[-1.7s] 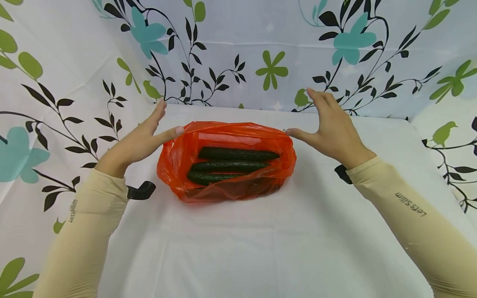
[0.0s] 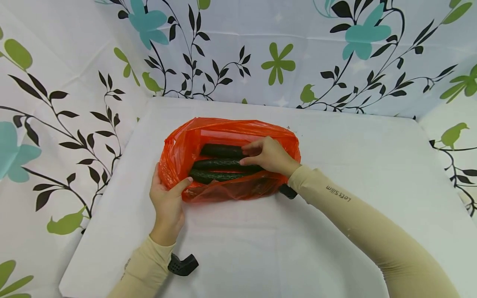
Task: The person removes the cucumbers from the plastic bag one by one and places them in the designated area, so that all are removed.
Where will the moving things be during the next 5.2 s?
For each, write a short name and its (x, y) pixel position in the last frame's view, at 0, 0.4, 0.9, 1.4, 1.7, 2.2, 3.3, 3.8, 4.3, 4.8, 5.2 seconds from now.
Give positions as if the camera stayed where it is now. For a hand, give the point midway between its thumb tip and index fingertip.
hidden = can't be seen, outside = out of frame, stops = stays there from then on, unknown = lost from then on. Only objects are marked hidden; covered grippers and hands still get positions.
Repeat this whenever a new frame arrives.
green cucumber: (226, 177) (226, 177) (226, 177) (227, 176) (228, 177) (229, 178) (228, 157) (279, 98) (369, 70) (399, 82) (376, 118)
left hand: (172, 168) (178, 172) (181, 175) (182, 175) (183, 175) (181, 176) (178, 173) (180, 174) (182, 174) stops
right hand: (237, 157) (232, 167) (232, 173) (233, 174) (233, 177) (233, 178) (240, 165) (271, 127) (339, 102) (374, 114) (375, 126)

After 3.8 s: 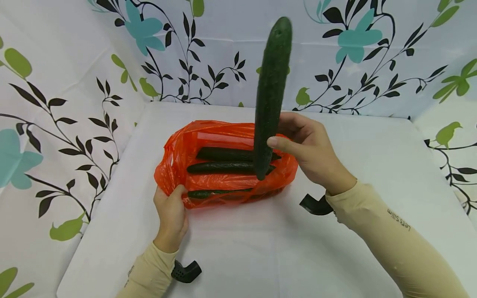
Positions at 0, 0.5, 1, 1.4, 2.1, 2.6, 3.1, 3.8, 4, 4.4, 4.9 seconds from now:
green cucumber: (269, 103) (354, 76) (386, 87) (367, 120) (362, 146) (357, 156) (354, 158) stops
right hand: (264, 131) (329, 106) (365, 117) (367, 128) (358, 148) (353, 156) (350, 158) (335, 153) (327, 149) (297, 139) (246, 148)

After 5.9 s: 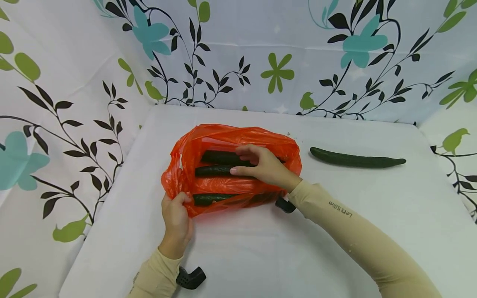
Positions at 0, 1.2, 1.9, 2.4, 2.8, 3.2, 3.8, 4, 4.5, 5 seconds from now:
green cucumber: (230, 171) (235, 171) (236, 175) (235, 175) (236, 172) (238, 170) (235, 160) (237, 146) (275, 123) (346, 111)
left hand: (184, 187) (184, 187) (183, 188) (179, 184) (173, 182) stops
right hand: (231, 159) (235, 172) (236, 175) (238, 174) (242, 173) (245, 171) (244, 165) (249, 160) (271, 148) (324, 141)

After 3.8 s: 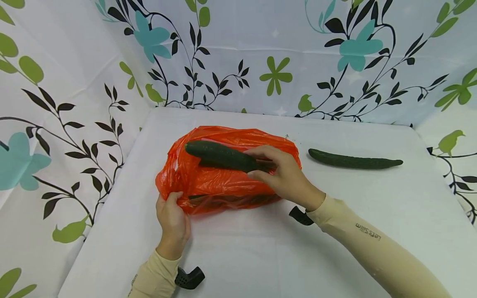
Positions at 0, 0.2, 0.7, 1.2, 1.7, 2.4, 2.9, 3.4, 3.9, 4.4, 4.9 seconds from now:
green cucumber: (234, 160) (236, 147) (272, 124) (335, 114) (349, 146) (341, 160) (345, 167) (346, 173) (346, 175) (346, 175) (348, 179)
right hand: (243, 166) (248, 160) (269, 148) (321, 142) (354, 160) (356, 166) (360, 173) (358, 177) stops

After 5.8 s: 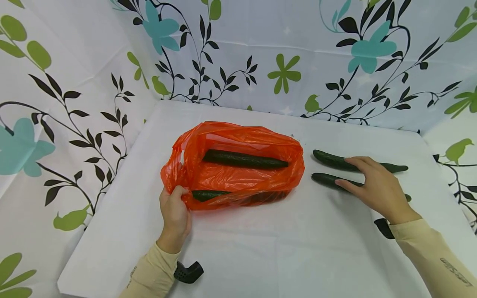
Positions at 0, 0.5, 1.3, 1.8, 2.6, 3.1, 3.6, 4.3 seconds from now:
right hand: (337, 172) (298, 169) (240, 161) (234, 156) (241, 160) (244, 162) (244, 162) (245, 166)

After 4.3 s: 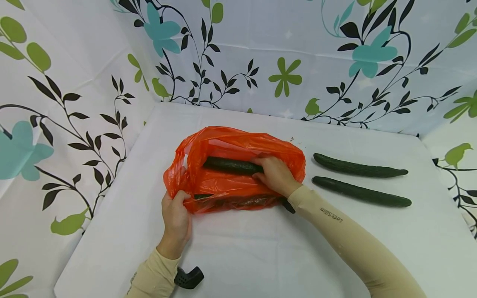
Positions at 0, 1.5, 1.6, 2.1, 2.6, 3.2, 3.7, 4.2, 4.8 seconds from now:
green cucumber: (246, 168) (242, 174) (242, 174) (248, 155) (304, 123) (364, 130) (369, 156) (365, 175) (369, 195)
right hand: (246, 169) (249, 178) (249, 177) (256, 171) (283, 155) (333, 158) (354, 176) (364, 189) (368, 202)

